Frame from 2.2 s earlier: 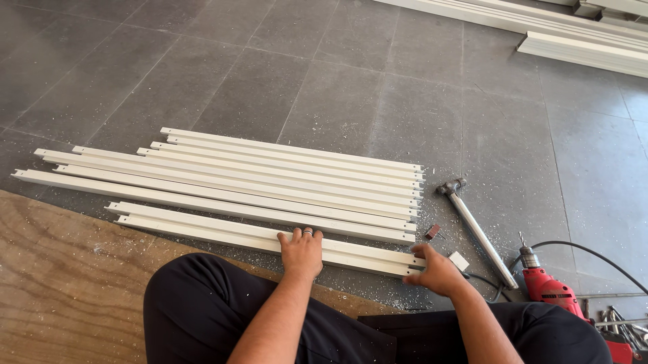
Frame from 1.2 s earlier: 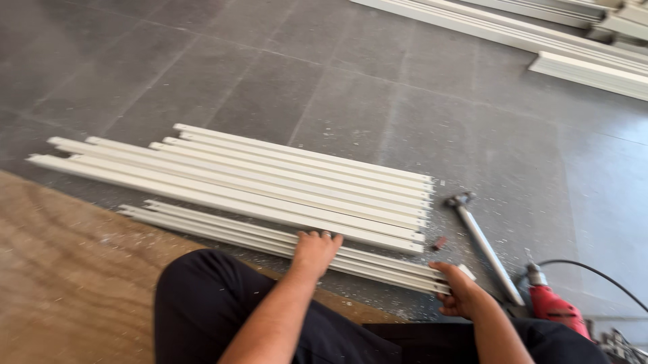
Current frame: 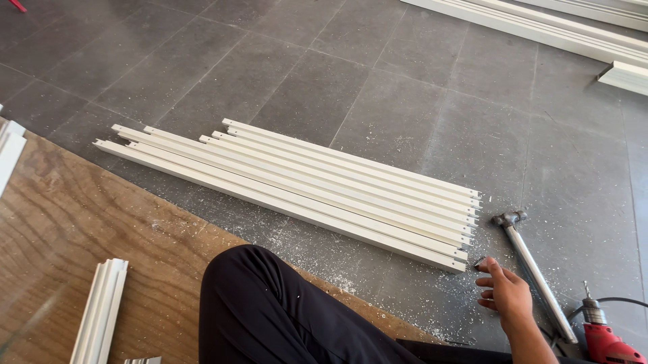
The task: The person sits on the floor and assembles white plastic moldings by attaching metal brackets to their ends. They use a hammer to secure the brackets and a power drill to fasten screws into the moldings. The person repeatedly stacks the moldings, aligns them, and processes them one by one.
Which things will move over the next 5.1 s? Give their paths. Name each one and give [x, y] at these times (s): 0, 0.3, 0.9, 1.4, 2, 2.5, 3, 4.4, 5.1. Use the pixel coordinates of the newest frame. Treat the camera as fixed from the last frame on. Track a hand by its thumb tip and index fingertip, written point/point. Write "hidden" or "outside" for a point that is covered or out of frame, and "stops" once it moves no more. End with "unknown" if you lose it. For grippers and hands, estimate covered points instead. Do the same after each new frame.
bundle of short white moldings: [8, 152] hidden hidden hidden hidden outside hidden hidden hidden
bundle of long white moldings: [268, 202] [268, 202] [272, 189] [267, 192] [191, 14] [158, 72] [249, 208] [280, 206] [297, 226]
left hand: [127, 322]/[93, 327] [147, 314]/[118, 321] [204, 245]/[175, 229] [319, 225]/[335, 197] outside [118, 68]/[104, 85] [207, 172]/[178, 194] [327, 241]/[332, 205] [347, 239]/[342, 242]
right hand: [491, 261]/[479, 269] [483, 259]/[474, 265] [460, 259]/[464, 258] [471, 263]/[471, 260] [492, 250]/[482, 246] [488, 255]/[521, 234] [483, 279]/[465, 261] [455, 271]/[462, 251] [480, 271]/[470, 280]

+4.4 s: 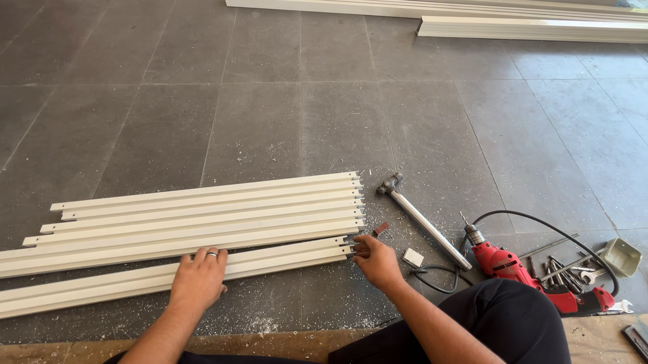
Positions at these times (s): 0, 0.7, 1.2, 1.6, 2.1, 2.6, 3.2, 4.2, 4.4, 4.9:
bundle of long white moldings: [152, 281] [189, 290] [195, 290] [179, 290] [165, 293] [141, 258] outside [132, 273] [137, 279] [152, 285]
left hand: [223, 292]/[216, 252] [250, 276]/[249, 280] [269, 275]/[259, 266] [246, 299]/[249, 263] [226, 302]/[225, 267] [192, 257]/[185, 221] outside [85, 265]/[86, 254] [76, 273]/[82, 264] [124, 254]/[104, 266]
right hand: [356, 260]/[356, 239] [375, 251]/[374, 262] [382, 249]/[383, 263] [375, 261]/[372, 238] [372, 287]/[365, 246] [382, 221]/[414, 188] [329, 263]/[344, 210] [365, 246]/[360, 229] [365, 285]/[363, 249] [352, 276]/[350, 243]

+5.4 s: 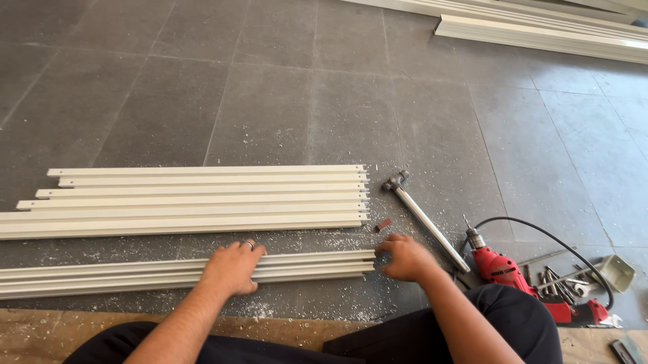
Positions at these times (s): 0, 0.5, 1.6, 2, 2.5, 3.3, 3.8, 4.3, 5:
bundle of long white moldings: [157, 275] [133, 271] [133, 271] [133, 271] [133, 271] [133, 271] [133, 271] [133, 271] [149, 268]
bundle of long white moldings: [162, 221] [162, 221] [193, 199] [195, 207] outside [119, 228] [174, 222] [141, 243] [150, 236]
left hand: [253, 288]/[260, 249] [269, 255]/[260, 237] [244, 246]/[251, 210] [200, 240]/[218, 209] [29, 66]/outside [89, 216]/[66, 237] [275, 248]/[270, 219] [268, 247]/[273, 220] [288, 271]/[279, 226]
right hand: [383, 270]/[374, 248] [366, 227]/[372, 209] [373, 216]/[371, 232] [379, 210]/[375, 224] [370, 206]/[364, 199] [346, 237]/[325, 205] [322, 241]/[318, 215] [379, 240]/[384, 234] [376, 229]/[374, 230]

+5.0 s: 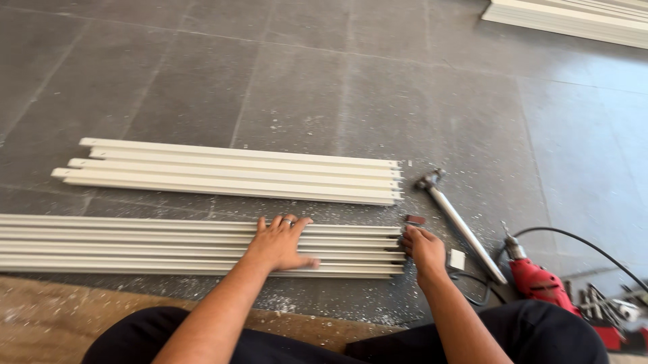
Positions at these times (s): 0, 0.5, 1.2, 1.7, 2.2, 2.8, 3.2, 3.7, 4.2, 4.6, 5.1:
bundle of long white moldings: [182, 260] [203, 261] [204, 233] [201, 234] [203, 235] [200, 233] [197, 235] [183, 234] [177, 230] [171, 232] [176, 242]
bundle of long white moldings: [187, 231] [202, 236] [199, 210] [199, 209] [201, 208] [200, 205] [201, 208] [190, 208] [188, 204] [181, 205] [182, 213]
small reddish-brown bracket: [415, 219] [430, 202] [430, 211] stops
left hand: [316, 265]/[308, 218] [297, 286]/[320, 222] [274, 255]/[292, 176] [275, 254]/[292, 179] [274, 251]/[288, 177] [275, 249]/[287, 171] [283, 253]/[298, 177] [277, 248]/[292, 171] [275, 243]/[291, 169] [272, 243]/[288, 171] [274, 254]/[291, 177]
right hand: [409, 228]/[406, 228] [430, 221]/[433, 202] [425, 293]/[416, 288] [443, 289]/[451, 286] [398, 302]/[416, 308] [374, 283]/[372, 286] [340, 305]/[335, 298] [285, 291]/[286, 293] [254, 290]/[247, 287] [262, 278]/[256, 268] [346, 244]/[336, 234]

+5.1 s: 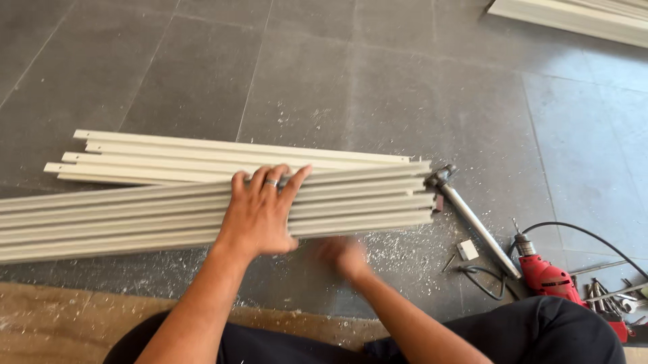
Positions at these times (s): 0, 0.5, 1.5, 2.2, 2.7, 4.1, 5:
bundle of long white moldings: [192, 233] [210, 233] [242, 267] [250, 264] [232, 257] stops
bundle of long white moldings: [192, 202] [209, 203] [239, 240] [245, 236] [223, 230] stops
bundle of short white moldings: [223, 173] [223, 173] [223, 173] [223, 173] [247, 159] [367, 153] [263, 203]
left hand: [288, 244]/[306, 163] [290, 250]/[309, 171] [298, 292]/[321, 223] [335, 259]/[327, 213] [309, 208]/[293, 182] [312, 176]/[320, 137] [291, 231]/[279, 198]
right hand: [351, 232]/[340, 222] [398, 231]/[393, 232] [440, 202]/[432, 186] [415, 197]/[420, 178] [405, 192]/[408, 174] [508, 174]/[455, 164] [419, 198]/[410, 204]

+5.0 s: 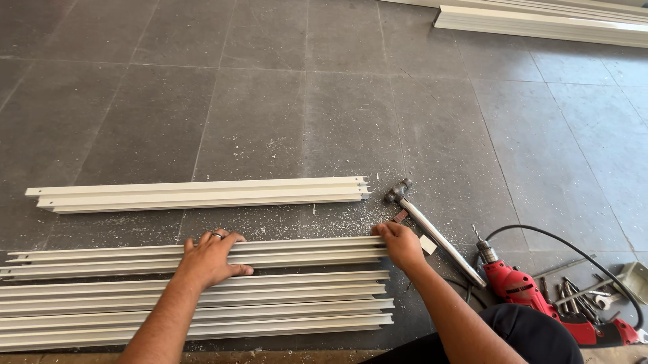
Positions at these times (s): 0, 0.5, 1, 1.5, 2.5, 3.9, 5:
bundle of short white moldings: [200, 194] [200, 194] [205, 199] [150, 59] [215, 228] [204, 235] [204, 235]
small reddish-brown bracket: [400, 216] [400, 216] [400, 216] [400, 216] hidden [399, 213] [408, 288]
left hand: [252, 274]/[242, 240] [252, 237]/[242, 229] [235, 205]/[241, 209] [227, 121]/[209, 94] [218, 251]/[221, 214] [333, 336]/[345, 273] [341, 310]/[352, 266]
right hand: [380, 226]/[374, 232] [368, 213]/[372, 197] [343, 217]/[336, 192] [307, 224]/[310, 186] [380, 218]/[385, 211] [404, 224]/[404, 205] [408, 287]/[403, 262]

